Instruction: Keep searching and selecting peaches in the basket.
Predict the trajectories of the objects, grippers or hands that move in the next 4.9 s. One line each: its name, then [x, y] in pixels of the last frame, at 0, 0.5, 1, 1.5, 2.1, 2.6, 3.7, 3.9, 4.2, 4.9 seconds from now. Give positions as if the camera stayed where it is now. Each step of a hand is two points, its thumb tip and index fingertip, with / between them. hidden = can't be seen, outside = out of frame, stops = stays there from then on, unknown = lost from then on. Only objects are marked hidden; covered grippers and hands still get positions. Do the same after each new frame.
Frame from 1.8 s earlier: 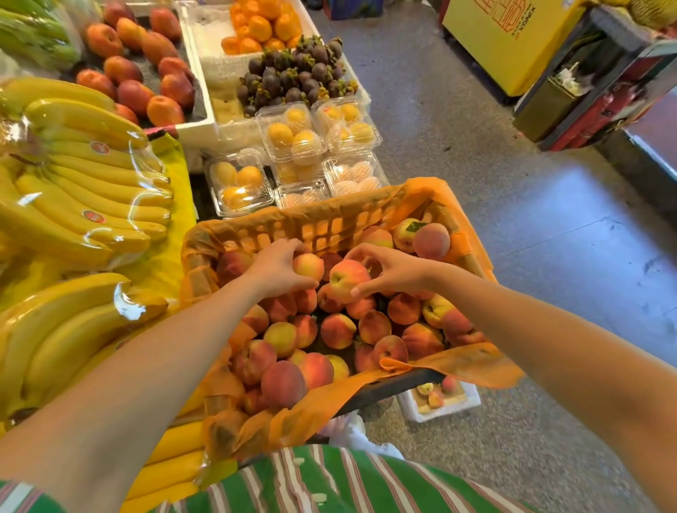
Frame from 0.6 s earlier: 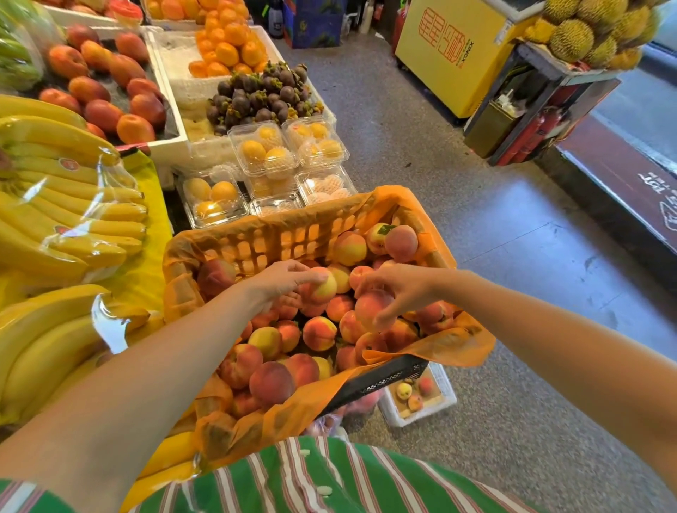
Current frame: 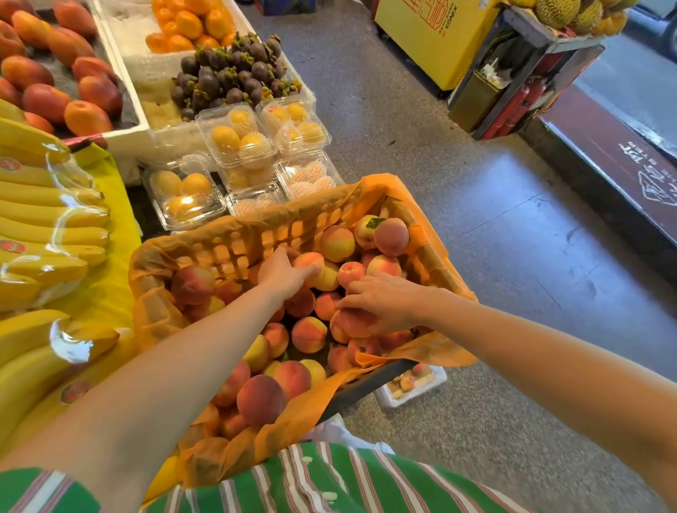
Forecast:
orange-yellow peach: [308, 265] [306, 264] [291, 280] stops
pink and yellow peach: [357, 319] [349, 321] [317, 350] [317, 350] hidden hidden hidden hidden hidden hidden
dark red peach: [260, 399] [260, 399] [260, 399] [263, 396] [274, 344] [315, 285] [324, 267] stops
red and yellow peach: [291, 379] [291, 379] [291, 379] [291, 376] [320, 345] [391, 319] [376, 319] [373, 319] hidden hidden
large red peach: [230, 383] [230, 383] [230, 383] [230, 383] [230, 383] [230, 383] [230, 383] [230, 383] [231, 377] [253, 319]
left hand: [320, 262]/[295, 256] [310, 268]/[301, 246] [275, 350]/[279, 346] [254, 407]/[278, 370] [285, 332]/[281, 340] [320, 298]/[320, 272] [323, 275]/[326, 247] [310, 283]/[317, 266] [251, 369]/[254, 357] [256, 326]/[261, 297]
right hand: [356, 331]/[334, 301] [363, 328]/[341, 294] [316, 342]/[307, 320] [289, 384]/[276, 357] [314, 347]/[313, 327] [399, 337]/[376, 302] [374, 323]/[363, 299] [365, 320]/[354, 301] [313, 336]/[301, 321] [291, 335]/[281, 323]

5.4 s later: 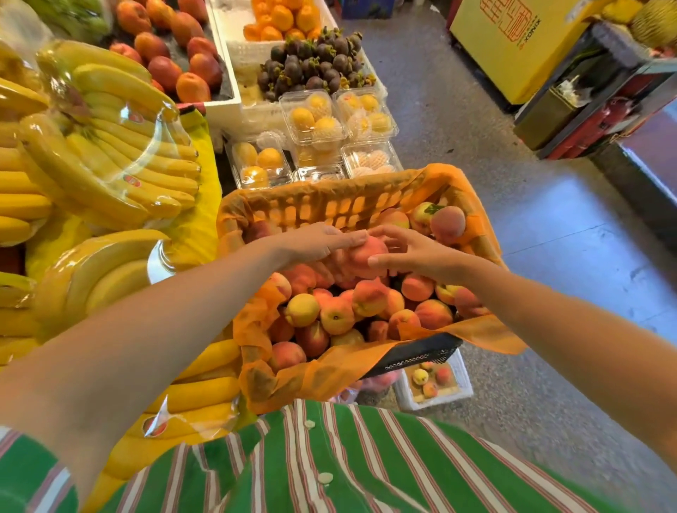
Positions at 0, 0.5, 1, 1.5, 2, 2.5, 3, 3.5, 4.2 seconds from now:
large red peach: [365, 257] [430, 303] stops
red blushed peach: [261, 232] [261, 232] [264, 232] [267, 232] [297, 246] [358, 264] [353, 224] stops
left hand: [366, 233]/[359, 260] [371, 296]/[371, 285] [280, 217]/[285, 207] [248, 233]/[242, 191] [251, 239]/[254, 212] [289, 248]/[292, 240] [272, 233]/[282, 208] [269, 232]/[276, 206] [266, 239]/[270, 207]
right hand: [369, 260]/[361, 237] [432, 316]/[407, 284] [339, 261]/[333, 246] [253, 238]/[277, 234] [304, 260]/[297, 237] [364, 280]/[353, 244] [350, 240]/[357, 212] [353, 230]/[359, 208] [301, 322]/[296, 285]

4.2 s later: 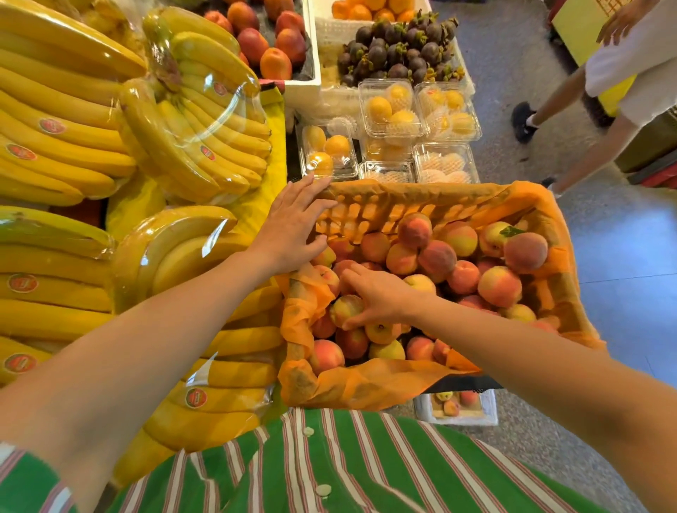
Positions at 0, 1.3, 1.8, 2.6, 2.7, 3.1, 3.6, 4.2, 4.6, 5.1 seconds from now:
yellow-green peach: [347, 311] [343, 241] [331, 251] [410, 259] [417, 261] [421, 254] [413, 240] [452, 274] [459, 298] [457, 294]
red and yellow peach: [326, 356] [326, 356] [327, 351] [473, 288] [487, 285] [484, 251] [457, 228] [450, 222] stops
left hand: [326, 234]/[335, 202] [356, 249]/[351, 220] [340, 268]/[343, 228] [430, 253]/[434, 247] [441, 258]/[444, 248] [426, 270]/[441, 244] [415, 251]/[420, 226] [462, 289]/[464, 263] [453, 313]/[464, 276] [433, 283]/[441, 274]
right hand: [344, 324]/[345, 285] [344, 335]/[337, 323] [328, 354]/[319, 320] [475, 274]/[459, 280] [489, 273]/[476, 276] [482, 276]/[488, 234] [452, 248]/[459, 213] [516, 264]/[510, 243] [513, 305]/[519, 258] [498, 277]/[493, 256]

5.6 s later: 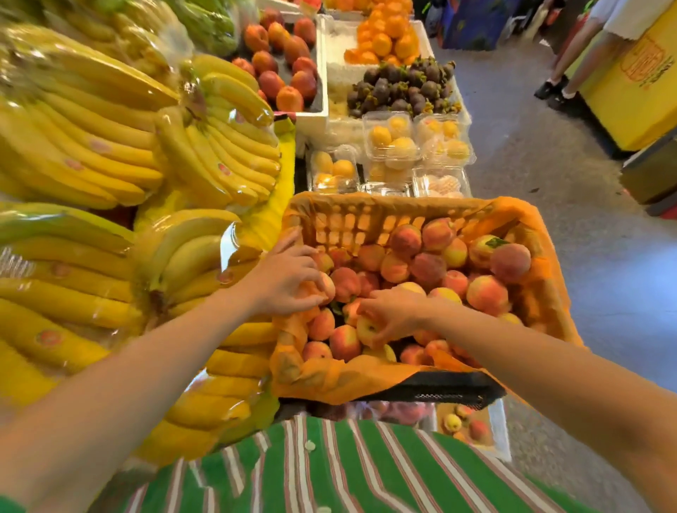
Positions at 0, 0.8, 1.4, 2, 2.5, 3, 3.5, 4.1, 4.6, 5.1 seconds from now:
dimpled yellow-red peach: [370, 328] [349, 249] stops
pink peach: [322, 288] [322, 288] [322, 281] [337, 254] [309, 255] [310, 253] [346, 247] [373, 255] [395, 256] [414, 269]
red and pale yellow peach: [345, 343] [345, 343] [345, 343] [345, 343] [344, 341] [345, 332] [391, 282] [431, 278] [443, 281] [498, 277]
left hand: [323, 299]/[319, 292] [308, 278]/[310, 279] [305, 275]/[302, 277] [351, 276]/[347, 235] [322, 279]/[318, 234] [323, 276]/[320, 232] [363, 271]/[356, 223] [386, 257]/[393, 235] [400, 262]/[414, 245] [431, 270]/[427, 263]
right hand: [369, 339]/[361, 312] [356, 265]/[349, 238] [323, 301]/[317, 266] [357, 234]/[344, 267] [345, 350]/[335, 322] [346, 339]/[336, 317] [393, 273]/[379, 267] [436, 304]/[422, 255] [445, 313]/[438, 259] [508, 275]/[478, 262]

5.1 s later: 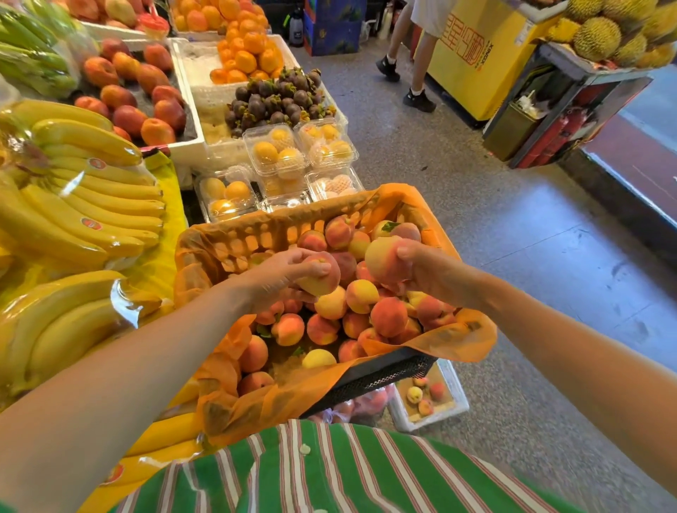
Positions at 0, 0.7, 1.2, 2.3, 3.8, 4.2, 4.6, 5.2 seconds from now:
pink peach: [318, 273] [361, 265] [368, 251] stops
red and pale yellow peach: [388, 259] [431, 275] [426, 273] stops
rosy red peach: hidden hidden hidden [263, 302] [221, 287] [238, 257] [286, 267] [327, 234]
peach with a leaf: [288, 329] [288, 329] [288, 329] [288, 329] [281, 322] [301, 275] [339, 282] [407, 218]
left hand: [334, 269]/[333, 262] [372, 269]/[365, 246] [364, 253]/[371, 235] [227, 293]/[231, 286] [231, 308]/[226, 261] [251, 278]/[241, 231] [298, 277]/[303, 248] [347, 247]/[334, 221]
right hand: [393, 255]/[374, 249] [427, 289]/[418, 254] [426, 275]/[417, 253] [256, 316]/[275, 296] [283, 334]/[270, 311] [299, 257]/[289, 274] [343, 277]/[324, 267] [395, 232]/[408, 202]

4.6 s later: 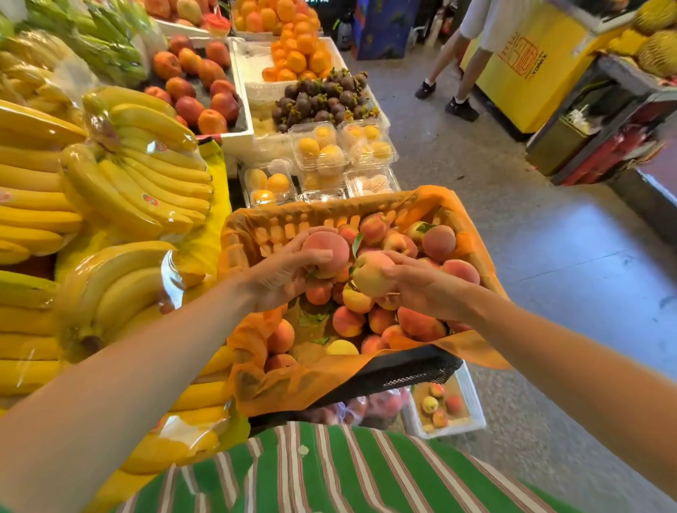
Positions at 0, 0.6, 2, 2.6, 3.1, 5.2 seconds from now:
rosy red peach: [325, 253] [365, 227] [400, 215] stops
peach with a leaf: [373, 273] [445, 219] [429, 208] stops
pale orange peach: [279, 336] [279, 336] [279, 336] [281, 336] [291, 324] [296, 253]
yellow peach with red side: [342, 349] [342, 349] [342, 349] [342, 349] [342, 349] [355, 278]
left hand: [335, 263]/[342, 237] [384, 241]/[372, 215] [333, 224]/[332, 221] [253, 292]/[263, 290] [255, 283]/[263, 283] [311, 266]/[308, 240]
right hand: [379, 268]/[359, 258] [432, 231]/[447, 203] [356, 238]/[351, 234] [277, 331]/[284, 318] [285, 320]/[296, 325] [358, 276]/[339, 292]

